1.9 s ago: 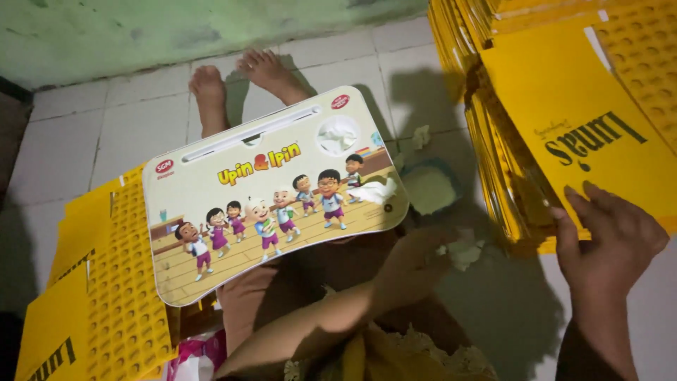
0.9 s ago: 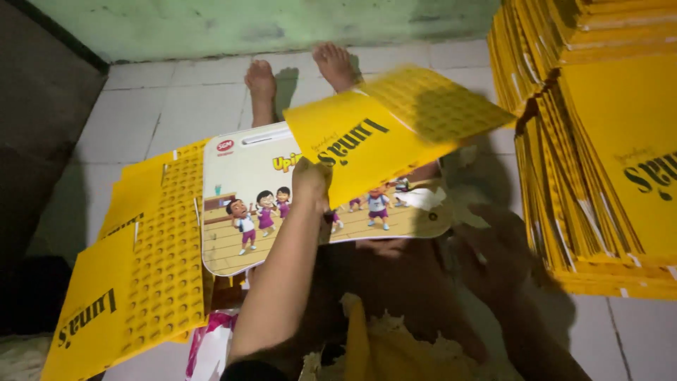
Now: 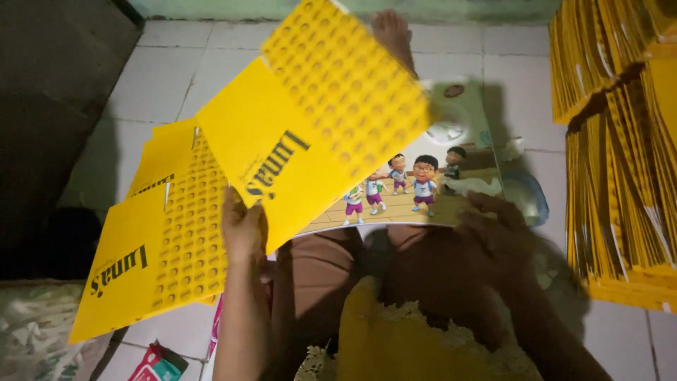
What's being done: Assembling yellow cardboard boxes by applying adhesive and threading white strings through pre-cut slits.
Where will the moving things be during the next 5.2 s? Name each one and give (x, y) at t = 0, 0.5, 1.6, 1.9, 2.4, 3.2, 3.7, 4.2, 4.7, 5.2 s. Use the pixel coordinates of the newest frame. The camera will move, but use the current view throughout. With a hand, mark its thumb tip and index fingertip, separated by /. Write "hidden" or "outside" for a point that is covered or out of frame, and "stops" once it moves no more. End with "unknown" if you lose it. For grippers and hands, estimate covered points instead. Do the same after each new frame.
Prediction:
yellow Luna's cardboard box blank: (309, 119) (309, 137) (300, 140) (305, 137) (301, 139) (291, 153) (285, 160) (259, 183) (246, 194) (265, 201)
small glue applicator stick: hidden hidden hidden (515, 214) (510, 210) (512, 216) (473, 213) (423, 210) (323, 201) (331, 199)
left hand: (263, 200)/(233, 180) (326, 219)/(315, 190) (252, 224)/(263, 226) (263, 215)/(263, 231) (251, 217)/(261, 227) (240, 222)/(241, 222) (242, 220)/(238, 234) (242, 260)/(214, 240) (229, 284)/(200, 249) (255, 288)/(246, 268)
right hand: (466, 221)/(464, 215) (560, 241)/(551, 236) (550, 265)/(543, 269) (533, 229)/(526, 231) (526, 213)/(533, 228) (526, 225)/(523, 220) (536, 233)/(527, 222) (432, 229)/(428, 230) (333, 208)/(328, 203) (342, 207)/(340, 203)

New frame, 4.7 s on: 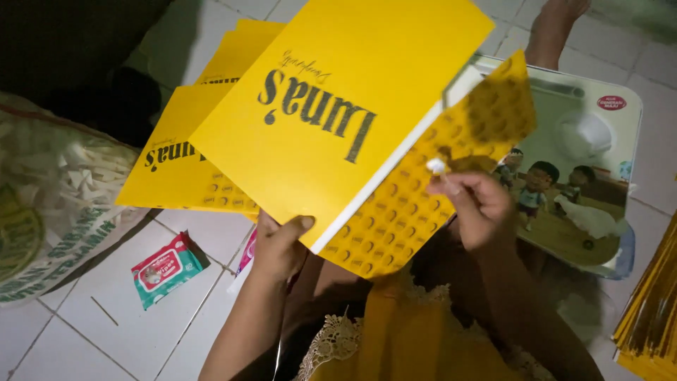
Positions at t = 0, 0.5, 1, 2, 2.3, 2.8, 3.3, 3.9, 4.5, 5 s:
yellow Luna's cardboard box blank: (360, 132) (355, 146) (348, 142) (350, 142) (350, 140) (363, 140) (358, 153) (359, 161) stops
small glue applicator stick: (441, 173) (438, 173) (428, 178) (448, 158) (419, 184) (384, 227) (385, 234) (395, 231) (381, 262) (368, 265)
left hand: (312, 219)/(291, 172) (315, 229)/(312, 205) (310, 237)/(313, 219) (306, 242)/(314, 231) (307, 243)/(312, 223) (318, 240)/(317, 210) (321, 241)/(322, 196) (336, 246)/(336, 203) (343, 235)/(331, 205) (346, 226)/(329, 205)
right hand: (450, 185)/(444, 177) (449, 185)/(446, 180) (440, 189)/(437, 182) (459, 174)/(456, 166) (432, 199)/(428, 193) (399, 230)/(393, 224) (399, 242)/(391, 236) (413, 246)/(405, 242) (399, 272)/(394, 266) (386, 272)/(381, 270)

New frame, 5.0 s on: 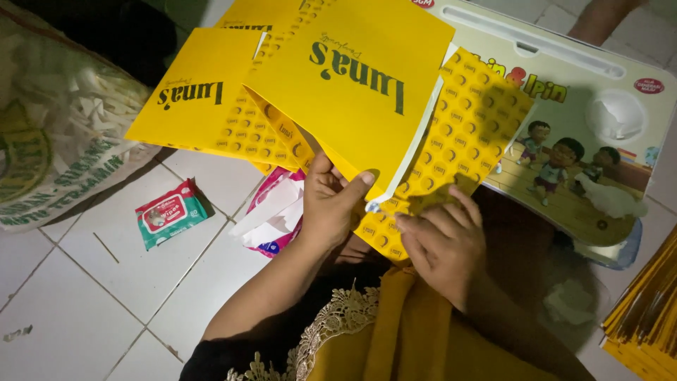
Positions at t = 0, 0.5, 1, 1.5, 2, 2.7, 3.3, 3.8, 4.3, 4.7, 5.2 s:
yellow Luna's cardboard box blank: (389, 111) (387, 111) (388, 109) (383, 112) (383, 109) (378, 106) (380, 102) (374, 102) (368, 100) stops
small glue applicator stick: (386, 213) (391, 208) (393, 208) (419, 163) (401, 190) (417, 166) (434, 137) (441, 123) (475, 93) (456, 129) (477, 99)
left hand: (366, 174)/(352, 151) (368, 171)/(352, 147) (356, 182)/(343, 148) (349, 191)/(332, 138) (346, 187)/(328, 135) (344, 201)/(327, 142) (333, 205)/(328, 155) (329, 207)/(323, 158) (322, 211)/(316, 165) (320, 211)/(314, 167) (316, 215)/(306, 170)
right hand: (403, 222)/(399, 219) (412, 215)/(406, 210) (411, 209)/(407, 205) (438, 174)/(431, 171) (421, 195)/(417, 192) (436, 174)/(430, 169) (450, 144)/(446, 140) (459, 133)/(455, 130) (492, 109)/(485, 109) (474, 140)/(472, 143) (493, 114)/(490, 111)

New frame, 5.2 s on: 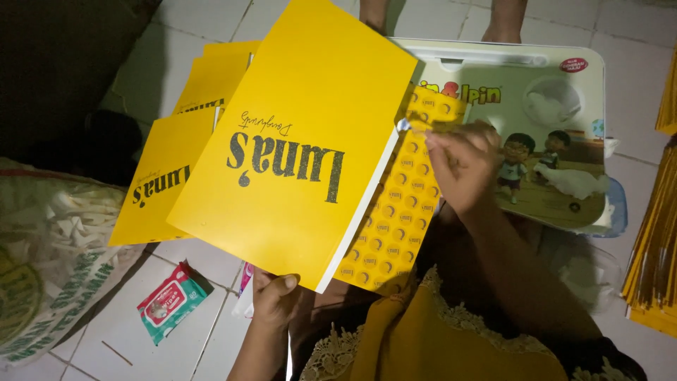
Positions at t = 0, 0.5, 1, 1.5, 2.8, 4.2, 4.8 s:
yellow Luna's cardboard box blank: (315, 159) (316, 158) (316, 159) (319, 158) (316, 165) (312, 177) (310, 178)
small glue applicator stick: (415, 129) (408, 144) (407, 146) (367, 231) (388, 204) (352, 287) (352, 289)
left hand: (298, 278)/(278, 237) (297, 277)/(279, 237) (298, 278)/(281, 237) (300, 278)/(284, 239) (300, 282)/(281, 236) (316, 261)/(283, 216) (315, 263)/(283, 223)
right hand: (434, 138)/(429, 137) (428, 150)/(425, 148) (423, 155)/(422, 152) (386, 237)/(384, 232) (405, 203)/(400, 197) (376, 287)/(368, 285) (373, 289)/(367, 287)

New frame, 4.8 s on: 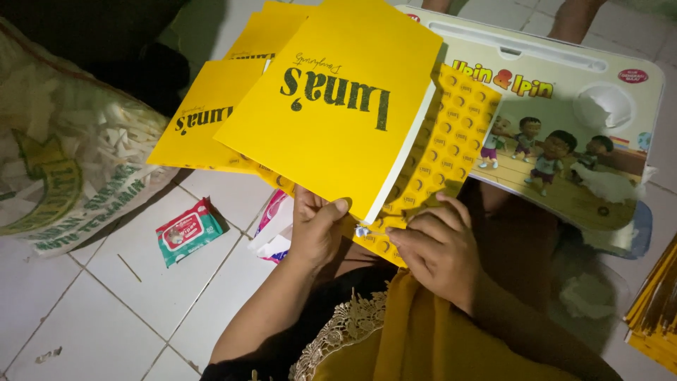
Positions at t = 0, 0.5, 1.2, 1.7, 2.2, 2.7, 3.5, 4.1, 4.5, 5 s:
yellow Luna's cardboard box blank: (360, 120) (359, 121) (360, 121) (360, 121) (356, 122) (356, 123) (352, 125) (366, 117) (388, 116) (388, 113)
small glue applicator stick: (374, 233) (379, 230) (410, 193) (434, 155) (445, 130) (485, 114) (466, 126) (665, 185) (635, 243) hidden
left hand: (346, 201)/(323, 159) (349, 203)/(325, 158) (345, 217)/(323, 166) (338, 228)/(322, 174) (330, 233)/(319, 181) (326, 237)/(311, 188) (322, 237)/(314, 202) (319, 205)/(316, 163) (325, 177)/(325, 142) (322, 162)/(319, 132)
right hand: (395, 237)/(389, 233) (401, 232)/(395, 228) (429, 198)/(422, 191) (453, 165)/(448, 157) (461, 141)/(458, 134) (493, 130)/(492, 133) (485, 137)/(481, 152) (662, 214)/(664, 210) (636, 267)/(651, 252) (605, 314)/(601, 314)

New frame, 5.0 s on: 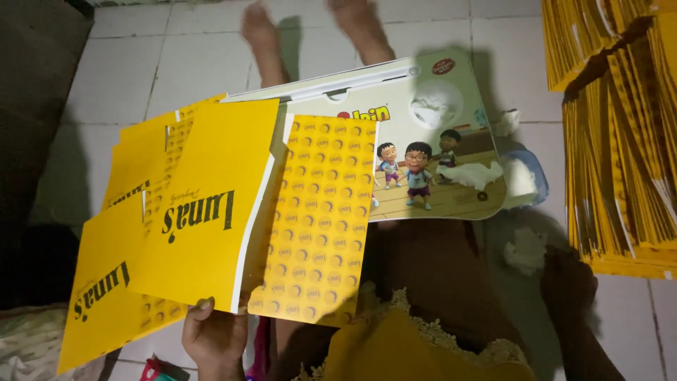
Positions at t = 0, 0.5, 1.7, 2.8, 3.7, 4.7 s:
yellow Luna's cardboard box blank: (256, 212) (260, 213) (266, 218) (241, 195) (240, 253) (288, 234)
left hand: (211, 303)/(197, 269) (213, 304)/(199, 278) (221, 304)/(218, 295) (199, 254)/(203, 256) (213, 283)/(203, 248) (228, 288)/(211, 265)
right hand: (552, 259)/(550, 257) (548, 253)/(546, 247) (561, 243)/(556, 242) (256, 204)/(239, 210) (185, 277)/(184, 255) (182, 277)/(203, 228)

